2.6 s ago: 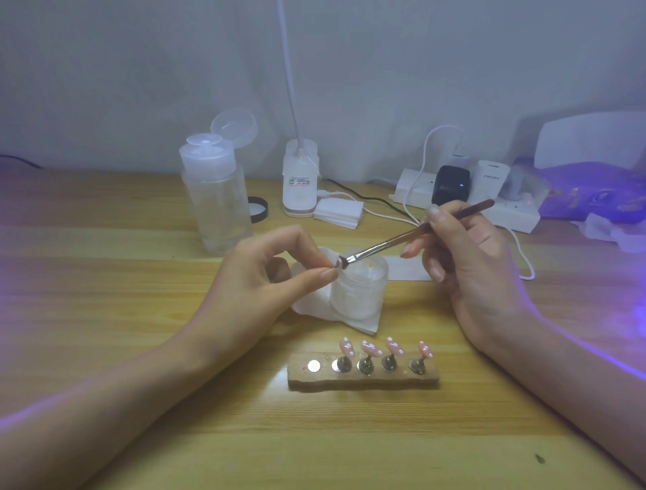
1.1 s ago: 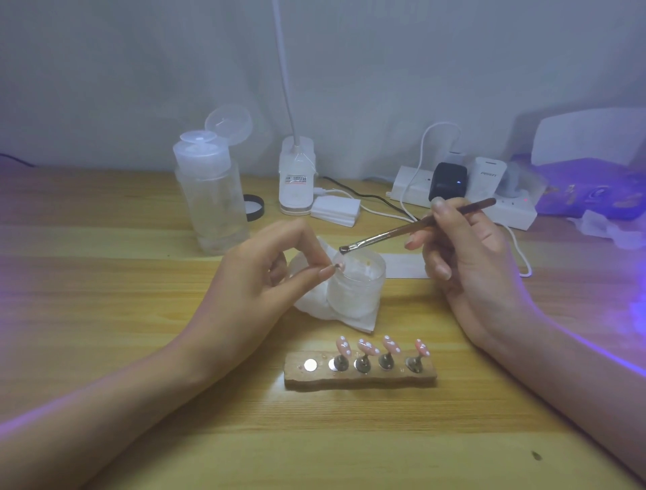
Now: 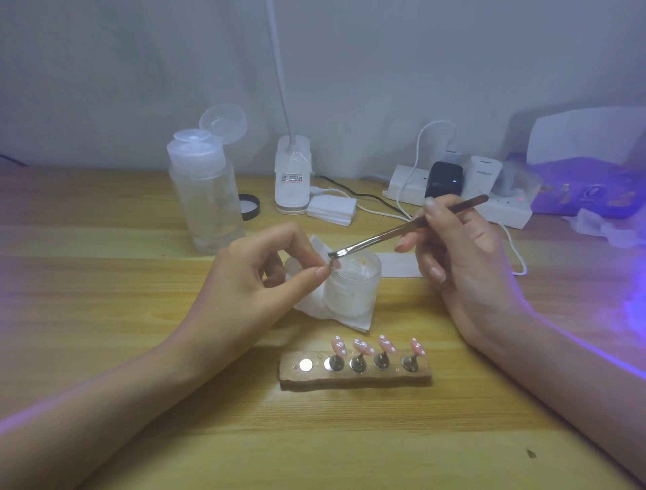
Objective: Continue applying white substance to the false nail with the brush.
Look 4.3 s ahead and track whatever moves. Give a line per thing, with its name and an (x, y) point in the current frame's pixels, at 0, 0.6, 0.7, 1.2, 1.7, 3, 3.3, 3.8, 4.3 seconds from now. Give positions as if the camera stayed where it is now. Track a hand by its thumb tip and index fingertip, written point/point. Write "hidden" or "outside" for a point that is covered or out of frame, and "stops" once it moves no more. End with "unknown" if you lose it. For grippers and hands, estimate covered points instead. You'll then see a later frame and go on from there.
brown-handled nail brush: (408, 226) (419, 225) (412, 226) (416, 229) (412, 230) (465, 223) (451, 222) (429, 224) (420, 232)
larger pink false nail with white dots: (334, 264) (334, 263) (334, 264) (335, 261) (335, 261) (317, 244) (312, 237) (325, 254) (335, 265)
left hand: (332, 269)/(315, 280) (338, 277)/(317, 284) (344, 278)/(320, 284) (338, 277)/(320, 283) (340, 278)/(320, 283) (313, 252)/(320, 253) (314, 247)/(318, 246) (331, 259)/(318, 263) (330, 273)/(324, 273)
right hand: (428, 196)/(431, 213) (433, 196)/(438, 213) (431, 196)/(438, 212) (432, 200)/(438, 215) (427, 200)/(433, 216) (477, 200)/(487, 214) (467, 187)/(470, 211) (451, 191)/(454, 221) (431, 197)/(444, 228)

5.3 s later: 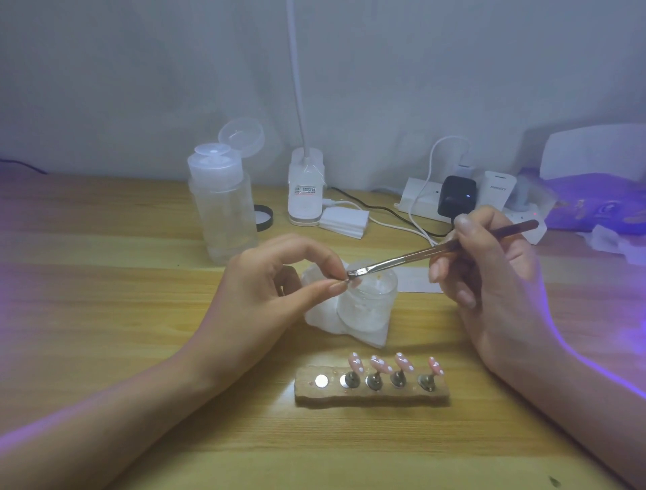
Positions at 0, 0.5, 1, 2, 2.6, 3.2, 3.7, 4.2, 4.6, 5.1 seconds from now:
larger pink false nail with white dots: (353, 279) (351, 274) (350, 268) (286, 165) (328, 370) stops
smaller pink false nail with white dots: (355, 363) (355, 363) (355, 363) (355, 363) (355, 363) (355, 363) (355, 364) (367, 397) (353, 231) (339, 256)
left hand: (348, 287)/(339, 287) (350, 279)/(340, 283) (343, 276)/(335, 281) (286, 182)/(287, 182) (339, 388)/(336, 379) (335, 388)/(329, 386) (371, 386)/(362, 379) (380, 379)/(359, 378) (351, 243)/(342, 249) (342, 262)/(335, 265)
right hand: (459, 214)/(470, 243) (457, 217)/(468, 244) (462, 210)/(473, 240) (453, 218)/(463, 241) (450, 218)/(463, 242) (451, 218)/(460, 241) (450, 218)/(462, 240) (453, 217)/(462, 241) (457, 216)/(464, 243) (444, 213)/(455, 246)

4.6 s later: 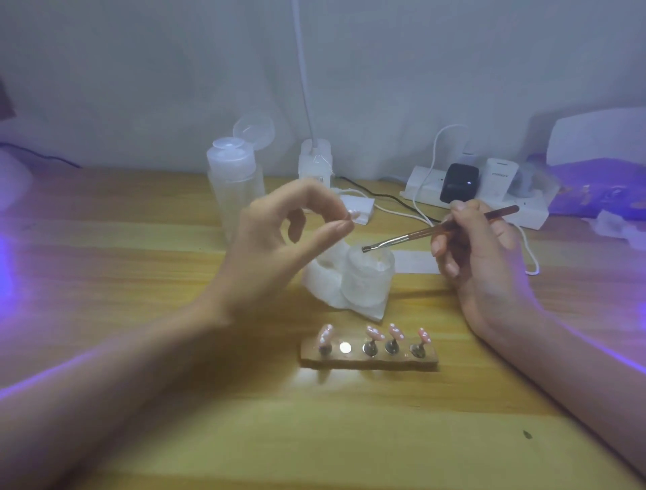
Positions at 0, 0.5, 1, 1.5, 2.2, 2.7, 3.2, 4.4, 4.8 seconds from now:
brown-handled nail brush: (440, 229) (438, 232) (426, 232) (439, 227) (425, 228) (431, 229) (425, 229) (434, 226) (434, 225)
smaller pink false nail with white dots: (352, 215) (341, 238) (343, 237) (346, 247) (349, 253) stops
left hand: (350, 225)/(341, 230) (343, 243)/(338, 246) (343, 244)/(340, 245) (342, 254)/(333, 254) (343, 258)/(333, 261) (345, 258)/(335, 261) (345, 258)/(337, 261) (353, 260)/(336, 263) (347, 260)/(335, 263)
right hand: (452, 201)/(458, 227) (436, 198)/(446, 228) (415, 207)/(425, 234) (455, 196)/(458, 219) (443, 199)/(441, 222) (445, 199)/(445, 222) (444, 195)/(443, 220) (449, 198)/(451, 221) (449, 195)/(452, 220)

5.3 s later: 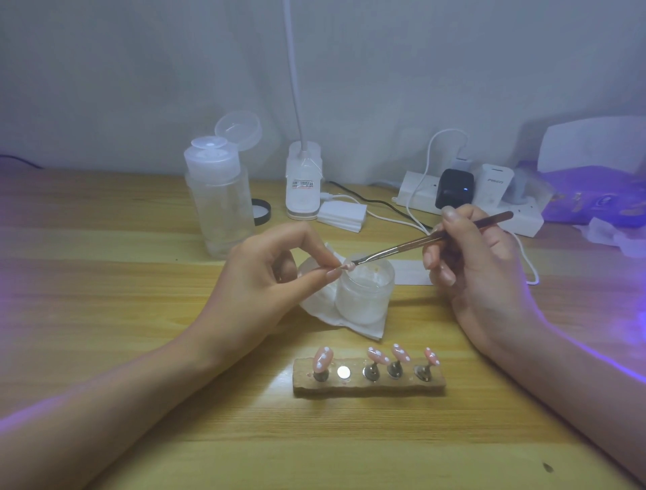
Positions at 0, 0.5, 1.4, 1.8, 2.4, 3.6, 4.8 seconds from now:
right hand: (444, 208)/(447, 231) (451, 200)/(452, 228) (454, 201)/(458, 228) (452, 200)/(455, 228) (454, 202)/(458, 227) (444, 208)/(454, 233) (449, 204)/(454, 229)

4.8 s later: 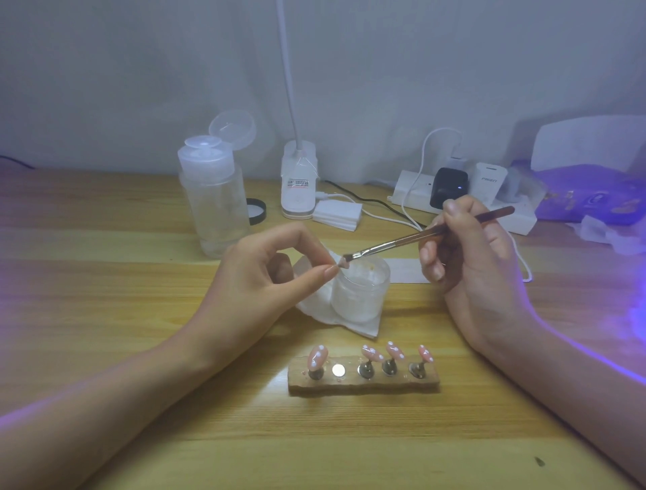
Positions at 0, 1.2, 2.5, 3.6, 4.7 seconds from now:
brown-handled nail brush: (429, 233) (430, 233) (432, 236) (482, 236) (433, 239)
right hand: (443, 202)/(448, 227) (443, 201)/(446, 228) (446, 203)/(447, 228) (494, 225)/(499, 213) (448, 206)/(459, 232)

